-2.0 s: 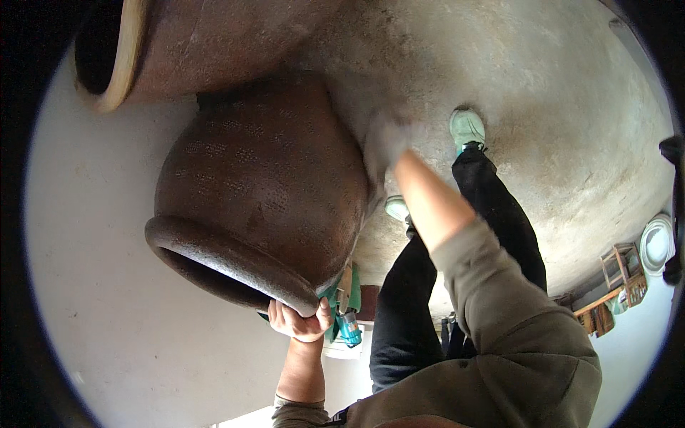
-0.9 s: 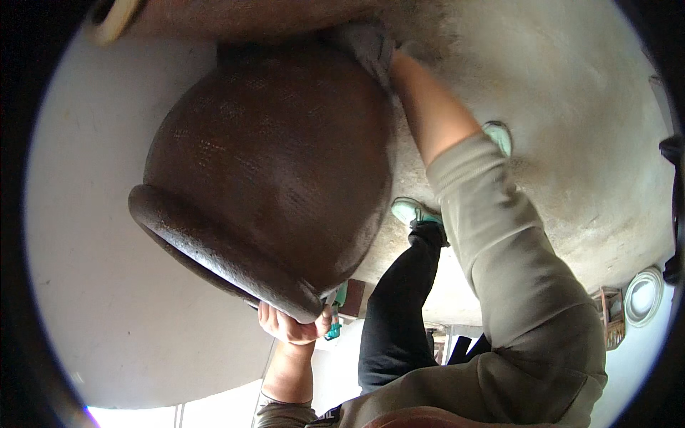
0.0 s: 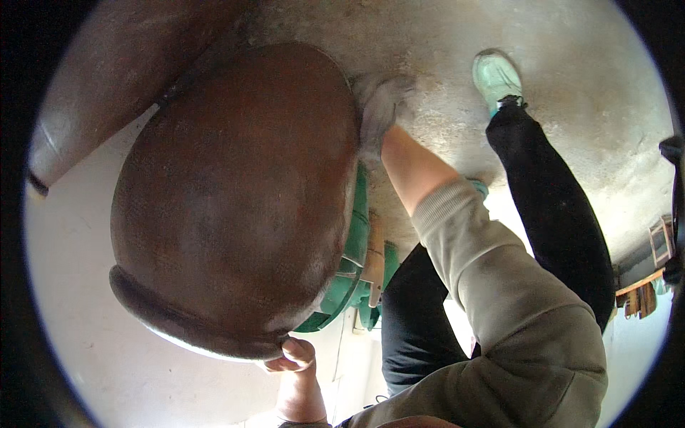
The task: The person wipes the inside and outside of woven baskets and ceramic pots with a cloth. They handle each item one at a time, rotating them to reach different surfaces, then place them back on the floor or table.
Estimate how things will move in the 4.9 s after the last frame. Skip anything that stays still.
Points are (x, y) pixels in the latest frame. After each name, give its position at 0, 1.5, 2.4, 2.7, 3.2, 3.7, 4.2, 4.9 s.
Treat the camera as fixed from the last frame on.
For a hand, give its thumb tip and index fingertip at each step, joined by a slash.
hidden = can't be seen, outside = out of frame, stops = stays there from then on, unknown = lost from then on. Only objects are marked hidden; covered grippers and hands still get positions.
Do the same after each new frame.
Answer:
grey cloth: (380, 105) hidden (461, 396) (450, 371) (379, 329) (329, 300) (337, 280) (309, 300)
green plastic bucket with handle: (340, 262) (340, 262) (340, 262) (340, 262) (340, 262) (309, 252) (303, 262) (310, 258)
left hand: (282, 340)/(269, 323) (435, 351)/(421, 338) (439, 396)/(430, 394) (434, 372)/(428, 364) (360, 327)/(354, 322) (314, 300)/(311, 298) (339, 274)/(336, 280) (315, 310)/(315, 299)

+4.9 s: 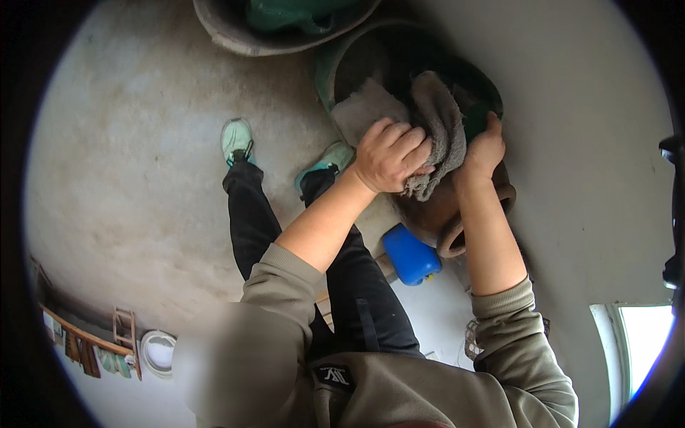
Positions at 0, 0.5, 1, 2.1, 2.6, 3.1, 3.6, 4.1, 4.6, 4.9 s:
grey cloth: (430, 131) (308, 115) (325, 94) (329, 80) (321, 96) (462, 116) (452, 131) (442, 146) (488, 96) (435, 86)
green plastic bucket with handle: (401, 80) (410, 94) (405, 95) (418, 94) (413, 94) (411, 73) (417, 113) (397, 113) (387, 109) (393, 115)
left hand: (427, 160)/(420, 139) (264, 138)/(283, 132) (312, 60)/(315, 61) (355, 89)/(343, 78) (325, 116)/(314, 114) (464, 153)/(434, 127) (484, 78)/(473, 64) (439, 146)/(453, 131) (496, 103)/(482, 81) (445, 83)/(442, 75)
right hand: (492, 114)/(475, 107) (493, 114)/(477, 107) (499, 120)/(483, 115) (494, 121)/(476, 113) (488, 111)/(471, 103) (380, 143)/(371, 128) (366, 143)/(398, 119) (349, 172)/(379, 142) (343, 170)/(369, 133) (350, 170)/(384, 139)

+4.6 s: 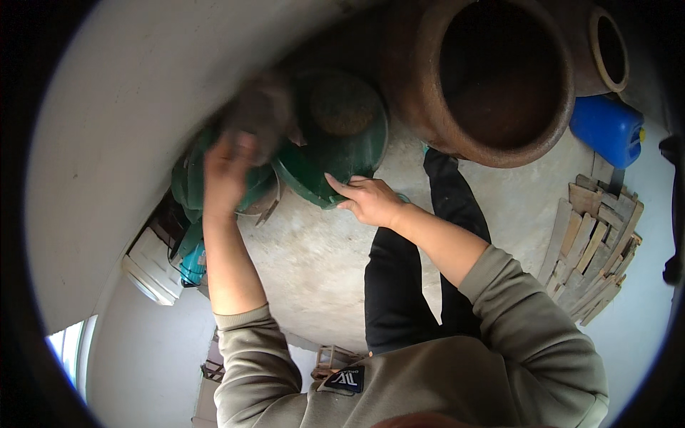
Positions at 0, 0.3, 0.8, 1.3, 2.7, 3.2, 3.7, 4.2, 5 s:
grey cloth: (262, 112) (292, 118) (289, 92) (258, 78) (348, 208) (325, 299) (327, 332) (370, 356) (611, 281)
green plastic bucket with handle: (330, 137) (331, 139) (330, 138) (330, 134) hidden (250, 157) stops
left hand: (251, 131)/(251, 124) (282, 118)/(286, 104) (275, 94)/(275, 86) (256, 89)/(249, 87) (312, 219)/(316, 185) (287, 309)/(292, 290) (289, 336)/(296, 329) (336, 363)/(356, 364) (621, 291)/(595, 261)

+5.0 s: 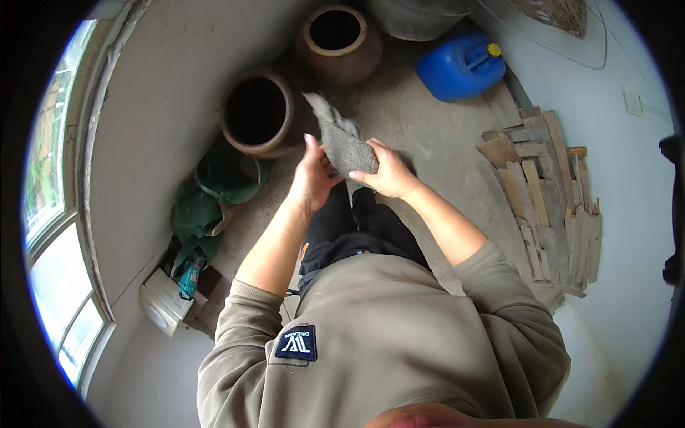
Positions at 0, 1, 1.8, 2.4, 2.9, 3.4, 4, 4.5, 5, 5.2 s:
grey cloth: (342, 141) (320, 65) (306, 39) (322, 75) (339, 83) (347, 79) (353, 89) (339, 102) (363, 112) (374, 101)
left hand: (317, 135)/(338, 143) (314, 71)/(319, 69) (295, 32)/(296, 37) (321, 67)/(320, 68) (339, 70)/(336, 70) (342, 56)/(338, 56) (344, 75)/(338, 74) (326, 82)/(325, 80) (360, 111)/(356, 99) (371, 118)/(372, 106)
right hand: (352, 177)/(359, 145) (359, 53)/(351, 35) (342, 34)/(340, 11) (343, 34)/(341, 9) (339, 35)/(337, 9) (336, 34)/(337, 7) (332, 35)/(332, 8) (331, 35)/(332, 8) (361, 64)/(372, 45) (386, 100)/(372, 100)

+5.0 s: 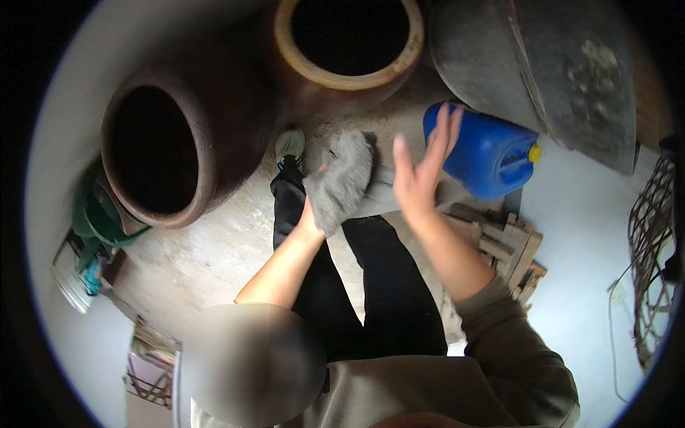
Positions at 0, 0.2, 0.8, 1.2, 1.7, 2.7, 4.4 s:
grey cloth: (345, 180) (373, 189) (367, 238) (351, 235) (370, 240) (402, 143) (415, 124)
brown ceramic jar with tan rim: (345, 48) (345, 48) (355, 48) (362, 69) (370, 144) (352, 153) (355, 153)
left hand: (340, 176)/(342, 153) (359, 228)/(367, 203) (359, 93)/(344, 76) (355, 107)/(338, 89) (350, 194)/(339, 185) (334, 217)/(328, 203) (348, 234)/(348, 235)
right hand: (394, 138)/(432, 107) (391, 196)/(369, 176) (403, 230)/(372, 192) (334, 214)/(356, 202) (359, 224)/(387, 223) (387, 146)/(390, 137) (394, 123)/(395, 116)

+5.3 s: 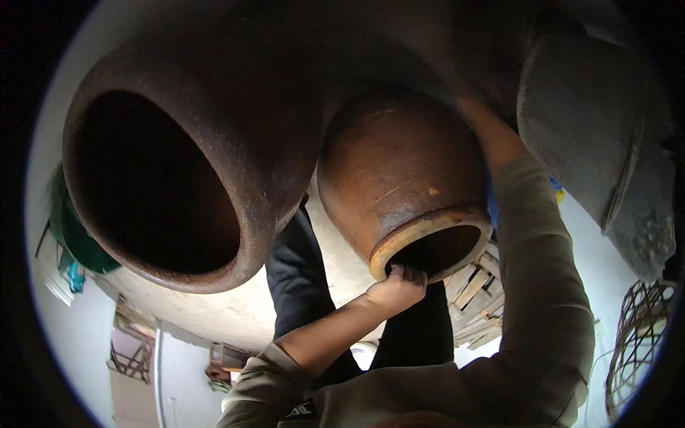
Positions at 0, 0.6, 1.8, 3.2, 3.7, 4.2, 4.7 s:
grey cloth: (402, 125) (357, 111) hidden (383, 328) (361, 330) (370, 309) (358, 349)
brown ceramic jar with tan rim: (405, 184) (407, 188) (411, 206) (420, 235) stops
left hand: (412, 280)/(407, 278) (416, 284)/(410, 281) (396, 271)/(394, 276) (384, 312)/(384, 286) (383, 309)/(376, 307) (363, 317)/(371, 317) (335, 374)/(344, 375)
right hand: (428, 84)/(423, 80) (335, 113)/(340, 105) (377, 216)/(385, 211) (384, 330)/(389, 317) (358, 328)/(363, 318) (351, 324)/(357, 319) (365, 329)/(374, 321)

